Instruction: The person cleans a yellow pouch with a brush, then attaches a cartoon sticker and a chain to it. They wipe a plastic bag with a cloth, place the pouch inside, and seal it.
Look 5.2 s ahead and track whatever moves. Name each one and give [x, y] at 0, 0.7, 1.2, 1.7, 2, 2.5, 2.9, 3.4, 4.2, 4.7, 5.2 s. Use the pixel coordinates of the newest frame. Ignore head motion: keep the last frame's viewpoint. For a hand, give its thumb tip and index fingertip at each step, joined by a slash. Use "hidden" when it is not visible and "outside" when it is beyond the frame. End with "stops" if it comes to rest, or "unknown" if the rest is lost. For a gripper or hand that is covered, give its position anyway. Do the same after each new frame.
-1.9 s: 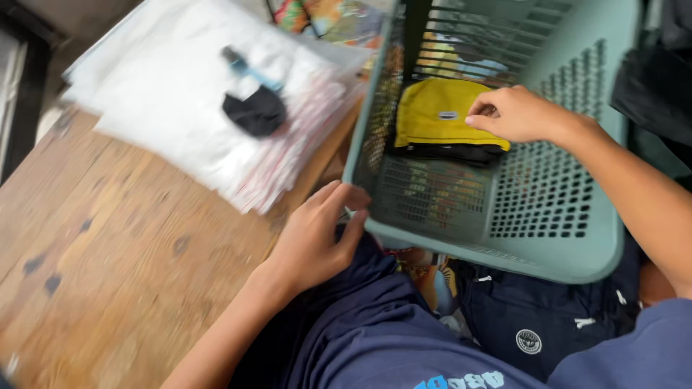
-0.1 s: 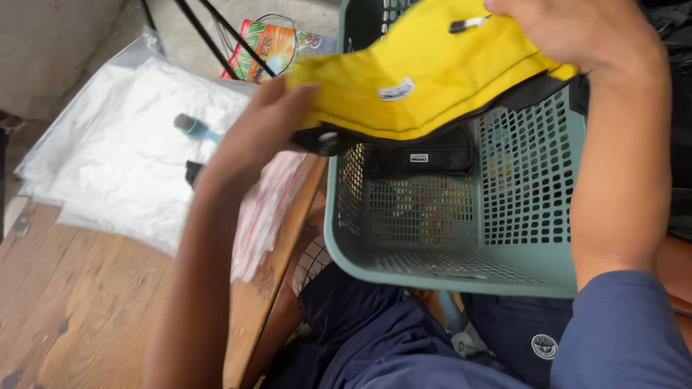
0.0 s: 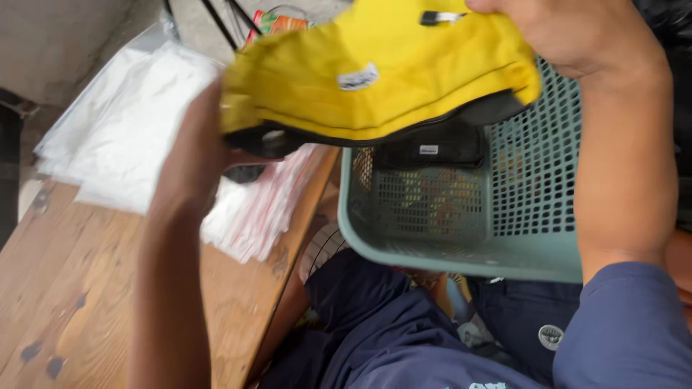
yellow pouch: [378, 76] [123, 301] [138, 311] [136, 310] [136, 310] [136, 310] [136, 310] [136, 310] [132, 317] [127, 329] [127, 329]
light blue brush: [222, 112] [222, 112] [214, 117] [127, 261] [100, 313] [142, 333] [148, 336] [70, 259] [201, 336] [185, 238] [131, 233]
left hand: [224, 76]/[265, 84] [116, 343]/[38, 352] [132, 340]/[95, 329] [118, 348]/[80, 335] [122, 351]/[79, 337] [117, 356]/[80, 339] [128, 352]/[89, 332] [142, 357]/[127, 322] [151, 341]/[129, 329] [151, 343]/[130, 319] [152, 344]/[125, 317]
right hand: [452, 8]/[457, 7] [221, 336]/[255, 314] [215, 130]/[229, 113] [141, 256]/[145, 252] [101, 305]/[95, 301] [159, 328]/[156, 333] [166, 331]/[163, 340] [82, 256]/[76, 252] [193, 324]/[201, 330] [201, 245]/[196, 238] [140, 224]/[127, 222]

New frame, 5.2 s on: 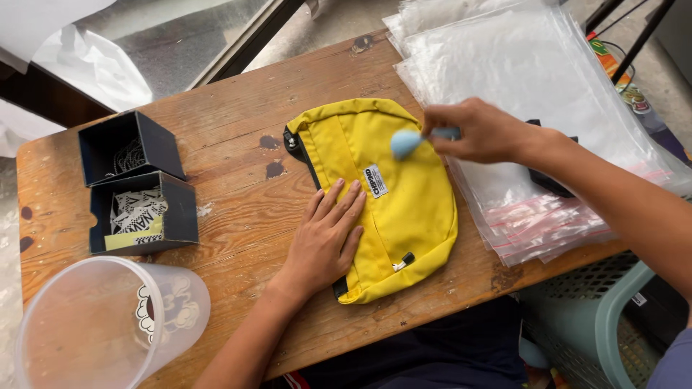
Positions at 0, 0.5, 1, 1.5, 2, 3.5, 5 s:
yellow pouch: [375, 197] [375, 197] [375, 197] [375, 197] [375, 197] [375, 197] [358, 166]
light blue brush: [426, 137] [349, 103] [344, 169] [451, 288] [538, 210] [468, 243] [455, 74]
left hand: [361, 230]/[368, 193] [356, 233]/[364, 197] [315, 206]/[315, 188] [316, 208]/[315, 182] [425, 201]/[454, 188] [421, 213]/[438, 167] [321, 216]/[314, 209]
right hand: [438, 137]/[431, 126] [356, 114]/[353, 105] [354, 175]/[345, 170] [465, 291]/[448, 285] [547, 215]/[544, 209] [482, 250]/[463, 234] [436, 101]/[451, 105]

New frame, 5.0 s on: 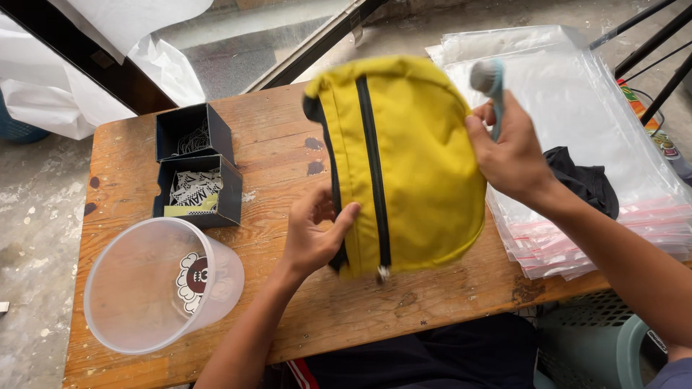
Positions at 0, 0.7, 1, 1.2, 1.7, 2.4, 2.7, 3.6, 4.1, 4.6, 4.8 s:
yellow pouch: [398, 168] [401, 219] [401, 218] [402, 219] [399, 218] [390, 224] [392, 226] [395, 223] [394, 217] [397, 224] [392, 235]
light blue brush: [493, 95] [374, 170] [371, 170] [397, 231] [415, 244] [475, 244] [482, 176] [406, 132] [391, 223] [397, 148] [423, 210]
left hand: [360, 208]/[354, 202] [355, 215]/[353, 226] [353, 214]/[351, 224] [356, 218]/[353, 226] [355, 216]/[353, 223] [351, 220]/[346, 224] [352, 221]/[347, 224] [348, 217]/[346, 218] [343, 213]/[343, 217] [343, 213]/[342, 219] [345, 215]/[346, 222]
right hand: [473, 118]/[487, 122] [382, 168]/[375, 159] [376, 181]/[370, 173] [400, 239]/[392, 233] [424, 260]/[411, 254] [487, 245]/[467, 237] [485, 199]/[471, 181] [413, 135]/[405, 130] [396, 219]/[384, 209] [401, 157]/[398, 151] [429, 223]/[425, 214]

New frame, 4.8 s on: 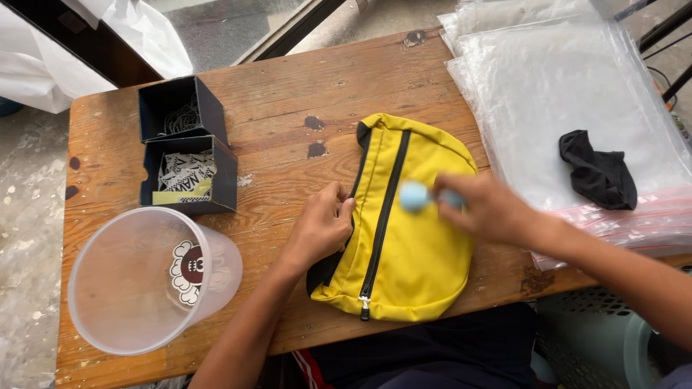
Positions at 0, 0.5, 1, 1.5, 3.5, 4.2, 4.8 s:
yellow pouch: [398, 221] [414, 233] [418, 194] [410, 201] stops
light blue brush: [432, 197] [370, 166] [457, 110] [524, 89] hidden hidden [548, 105]
cartoon skull sticker tag: [195, 267] [195, 267] [195, 267] [195, 267] [195, 267] [214, 270] [263, 240]
small metal ball chain: hidden hidden hidden hidden hidden [232, 193] [355, 182]
left hand: [349, 201]/[350, 208] [374, 206]/[377, 211] [338, 195]/[346, 179] [260, 318]/[265, 287] [29, 285]/[82, 232] [11, 294]/[69, 232] [251, 294]/[194, 246]
right hand: [438, 210]/[435, 200] [355, 201]/[382, 179] [437, 148]/[431, 137] [530, 107]/[533, 97] [30, 29]/[34, 12] [209, 265]/[202, 244] [296, 237]/[312, 232]

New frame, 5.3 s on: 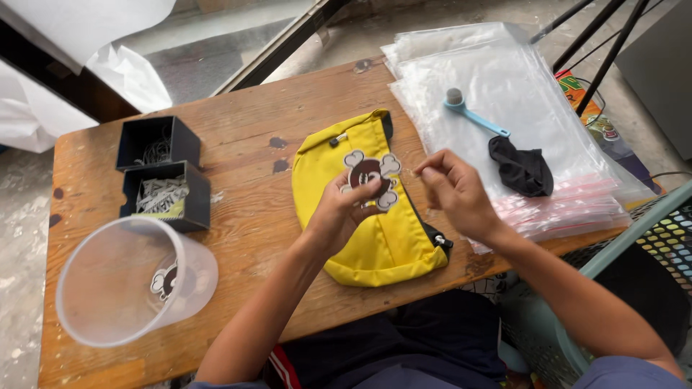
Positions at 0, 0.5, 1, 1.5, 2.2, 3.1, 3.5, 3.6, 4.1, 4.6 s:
cartoon skull sticker tag: [371, 179] [376, 207] [379, 211] [379, 209] [378, 208] [375, 230] [396, 219] [373, 219] stops
small metal ball chain: [412, 173] [402, 204] [402, 207] [406, 202] [407, 205] [416, 228] [426, 222] [428, 217] [438, 210] [449, 216]
left hand: [381, 182]/[375, 175] [389, 215]/[387, 203] [393, 216]/[392, 204] [394, 214]/[394, 203] [396, 215]/[391, 202] [382, 227]/[354, 205] [420, 216]/[430, 191] [424, 221]/[426, 201] [421, 221]/[413, 222] [448, 224]/[454, 214]
right hand: [423, 172]/[416, 169] [408, 203]/[400, 197] [404, 207]/[395, 204] [409, 206]/[405, 190] [418, 191]/[416, 191] [434, 219]/[427, 219] [438, 220]/[428, 216] [436, 220]/[429, 215] [460, 208]/[455, 205] [451, 218]/[456, 210]

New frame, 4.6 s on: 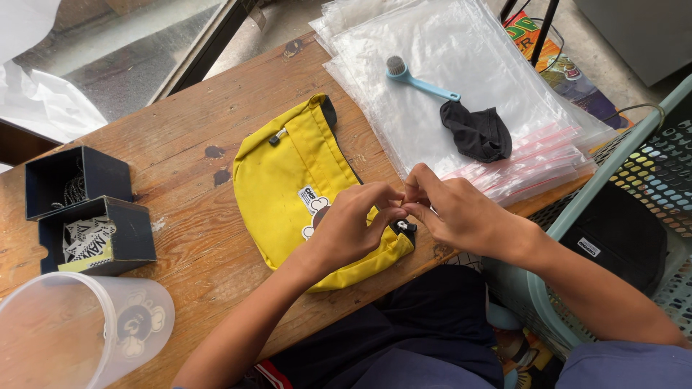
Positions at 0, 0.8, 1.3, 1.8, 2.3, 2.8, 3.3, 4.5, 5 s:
small metal ball chain: [401, 203] [395, 210] [396, 208] [392, 208] [393, 208] [392, 207] [396, 211] [375, 203] [380, 208]
left hand: [401, 213]/[405, 202] [389, 210]/[389, 208] [390, 212]/[394, 212] [383, 209]/[388, 216] [387, 212]/[389, 217] [390, 212]/[386, 219] [392, 207]/[392, 211] [372, 207]/[373, 194] [372, 203]/[378, 196]
right hand: [405, 205]/[408, 195] [410, 218]/[411, 214] [408, 204]/[398, 207] [408, 200]/[399, 205] [406, 200]/[396, 205] [402, 205]/[401, 196] [401, 219]/[410, 223] [381, 203]/[375, 204] [386, 194]/[382, 179]

